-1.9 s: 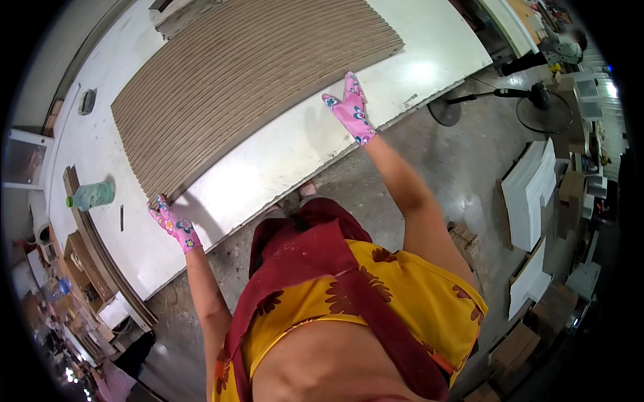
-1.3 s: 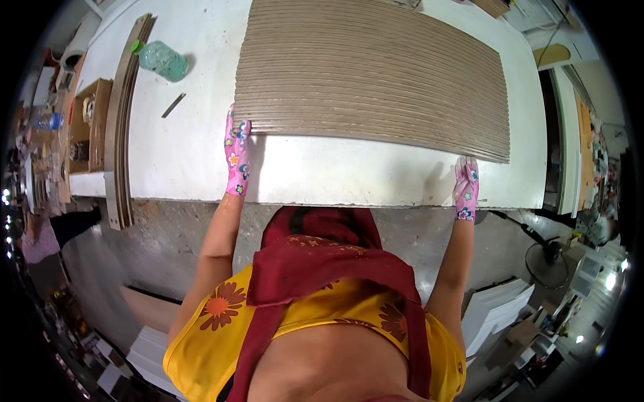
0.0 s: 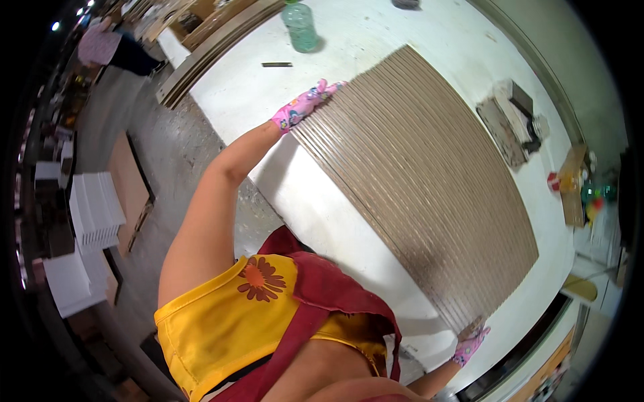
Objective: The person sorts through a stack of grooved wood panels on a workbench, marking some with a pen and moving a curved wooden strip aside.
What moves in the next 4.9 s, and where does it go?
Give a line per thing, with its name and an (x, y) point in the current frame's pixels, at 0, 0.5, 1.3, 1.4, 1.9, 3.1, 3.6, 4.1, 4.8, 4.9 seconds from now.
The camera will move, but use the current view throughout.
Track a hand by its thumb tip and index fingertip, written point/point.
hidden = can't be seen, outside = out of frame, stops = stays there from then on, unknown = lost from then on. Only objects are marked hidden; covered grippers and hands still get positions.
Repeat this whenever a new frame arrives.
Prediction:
stack of wood panels: (428, 186) (429, 187) (423, 182) (424, 183) (426, 185) (442, 209) (437, 197) (435, 195) (449, 207) (447, 197)
left hand: (326, 80)/(342, 87) (348, 72)/(364, 76) (363, 82)/(364, 75) (363, 83)/(364, 74) (357, 88)/(354, 69) (435, 101)/(447, 82) (440, 97)/(449, 78) (445, 93)/(452, 71) (434, 134)/(449, 119) (431, 132)/(441, 123)
right hand: (489, 329)/(484, 320) (495, 313)/(507, 303) (521, 281)/(520, 271) (517, 274)/(516, 268) (511, 287)/(511, 285) (493, 202)/(514, 199) (495, 199)/(517, 196) (498, 188)/(520, 187) (485, 220)/(496, 219) (488, 216)/(490, 219)

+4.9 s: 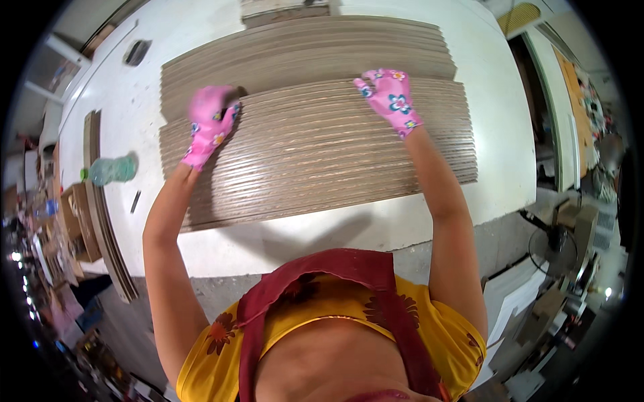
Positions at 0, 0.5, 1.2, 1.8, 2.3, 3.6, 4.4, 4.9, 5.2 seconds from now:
stack of wood panels: (312, 116) (307, 111) (312, 116) (313, 117) (311, 116) (310, 141) (309, 152) (321, 161) (321, 161)
wooden strip with drilled holes: hidden hidden hidden hidden hidden hidden (306, 242) (319, 235) (319, 236)
left hand: (239, 103)/(236, 88) (244, 100)/(237, 103) (245, 112)/(235, 85) (234, 89)/(221, 66) (236, 155)/(231, 135) (249, 206)/(236, 177) (185, 232)/(177, 221) (203, 251)/(194, 242) (198, 257)/(192, 246)
right hand: (359, 79)/(370, 77) (360, 73)/(373, 79) (365, 101)/(371, 71) (357, 83)/(368, 55) (381, 133)/(384, 130) (383, 164)/(390, 133) (395, 196)/(410, 173) (466, 200)/(477, 195) (466, 194)/(469, 190)

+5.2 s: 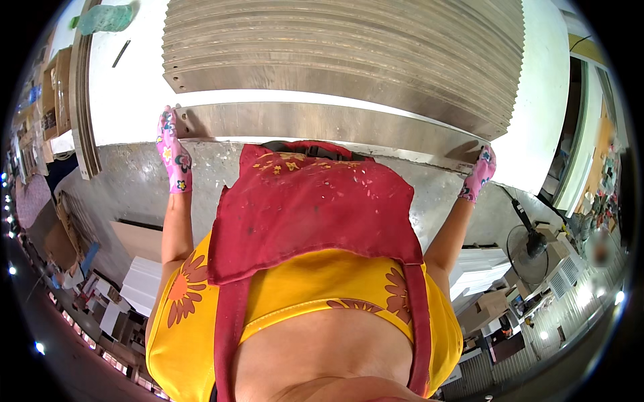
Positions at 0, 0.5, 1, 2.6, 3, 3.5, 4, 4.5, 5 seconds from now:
wooden strip with drilled holes: (327, 121) (336, 95) (354, 98) (314, 110) (258, 146) (172, 174) (202, 154) (191, 152) (184, 146)
thin metal scraper blade: (121, 53) (121, 53) (121, 53) (121, 53) (121, 53) (121, 53) (136, 43) (142, 35) (136, 41)
left hand: (172, 120)/(169, 108) (166, 95)/(152, 86) (178, 90)/(164, 80) (171, 123)/(161, 116) (175, 215)/(173, 211) (212, 271)/(213, 267) (214, 273)/(216, 268) (215, 263)/(215, 261) (208, 263)/(211, 260)
right hand: (485, 148)/(488, 145) (494, 140)/(501, 139) (491, 139)/(498, 133) (510, 138)/(514, 131) (485, 25)/(478, 15) (129, 72)/(143, 56) (146, 29)/(146, 24) stops

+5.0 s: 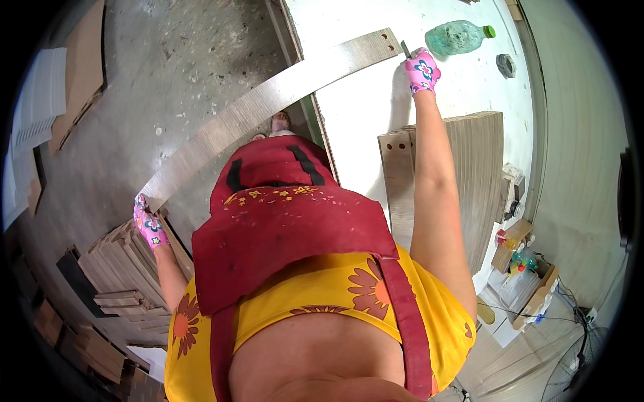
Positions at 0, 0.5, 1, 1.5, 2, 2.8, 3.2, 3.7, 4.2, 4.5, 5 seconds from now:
wooden strip with drilled holes: (264, 100) (262, 103) (261, 103) (265, 104) (266, 106) (260, 98) (259, 101) (266, 101) (293, 89) (263, 103) (264, 103)
thin metal scraper blade: (406, 51) (411, 46) (392, 37) (327, 69) (380, 39) (244, 98) (205, 129) (167, 168) (305, 64) (386, 32) (349, 42)
left hand: (143, 197)/(143, 194) (143, 202)/(139, 196) (141, 196)/(140, 192) (146, 207)/(141, 194) (151, 208)/(146, 191) (144, 177)/(160, 165) (138, 183)/(169, 163) (142, 183)/(174, 165) (172, 190)/(167, 182) (145, 207)/(144, 201) (144, 200)/(146, 195)
right hand: (412, 61)/(415, 59) (408, 54)/(410, 50) (403, 38)/(401, 38) (326, 72)/(326, 72) (383, 48)/(382, 47) (261, 100)/(262, 98) (221, 129)/(226, 130) (179, 167)/(182, 163) (221, 141)/(219, 136) (385, 37)/(385, 39) (302, 72)/(303, 71)

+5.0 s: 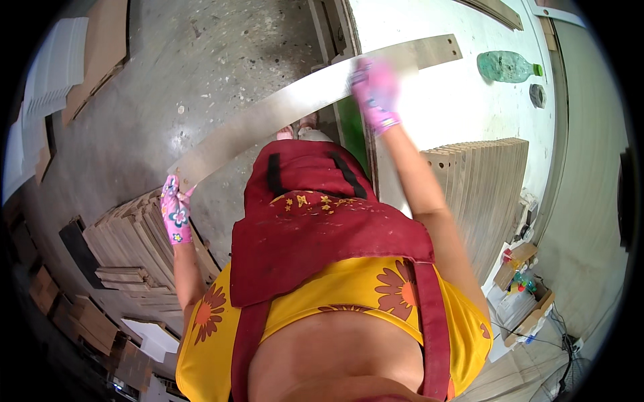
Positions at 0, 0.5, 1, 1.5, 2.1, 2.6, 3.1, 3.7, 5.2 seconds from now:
wooden strip with drilled holes: (307, 96) (343, 86) (349, 77) (338, 84) (334, 88) (333, 89) (303, 87) (320, 78) (339, 89)
thin metal scraper blade: (409, 54) (367, 65) (267, 115) (403, 57) (374, 56) (349, 69) (418, 63) (476, 66) hidden
left hand: (170, 181)/(171, 175) (192, 155)/(232, 145) (199, 144)/(231, 133) (224, 165)/(225, 165) (220, 164)/(236, 153) (213, 148)/(246, 140) (182, 210)/(182, 207) (157, 176)/(163, 156) (205, 150)/(237, 140)
right hand: (357, 74)/(357, 73) (360, 75)/(354, 80) (272, 133)/(273, 130) (385, 75)/(380, 74) (369, 70)/(369, 69) (338, 87)/(336, 87) (385, 55)/(384, 59) (481, 64)/(479, 62) (361, 74)/(361, 73)

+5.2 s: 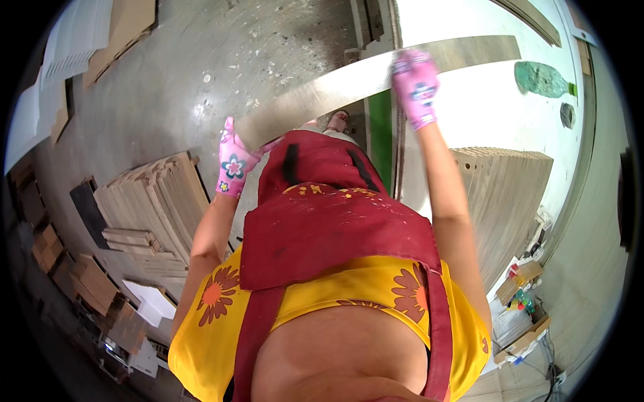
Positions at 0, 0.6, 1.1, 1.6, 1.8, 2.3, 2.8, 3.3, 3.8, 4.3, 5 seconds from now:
wooden strip with drilled holes: (377, 74) (374, 76) (379, 73) (329, 82) (329, 78) (352, 64) (410, 139) (391, 221) (402, 238) (403, 228) (401, 241)
thin metal scraper blade: hidden (416, 56) (304, 81) (490, 49) (499, 60) (498, 62) (513, 222) (378, 310) (376, 317) (388, 314) (386, 308)
left hand: (230, 117)/(265, 111) (219, 121)/(267, 107) (258, 153)/(247, 135) (181, 164)/(182, 158) (167, 157)/(179, 151) (133, 142)/(143, 140) (134, 41)/(142, 34) (405, 26)/(420, 22) (427, 83)/(443, 78) (426, 121)/(438, 102) (415, 121)/(433, 101)
right hand: (402, 62)/(402, 61) (410, 65)/(405, 66) (322, 100)/(322, 90) (490, 57)/(490, 57) (496, 63)/(496, 64) (500, 66)/(496, 63) (505, 216)/(506, 213) (379, 310)/(383, 304) (379, 312)/(383, 306) (385, 315)/(386, 311) (384, 307)/(382, 305)

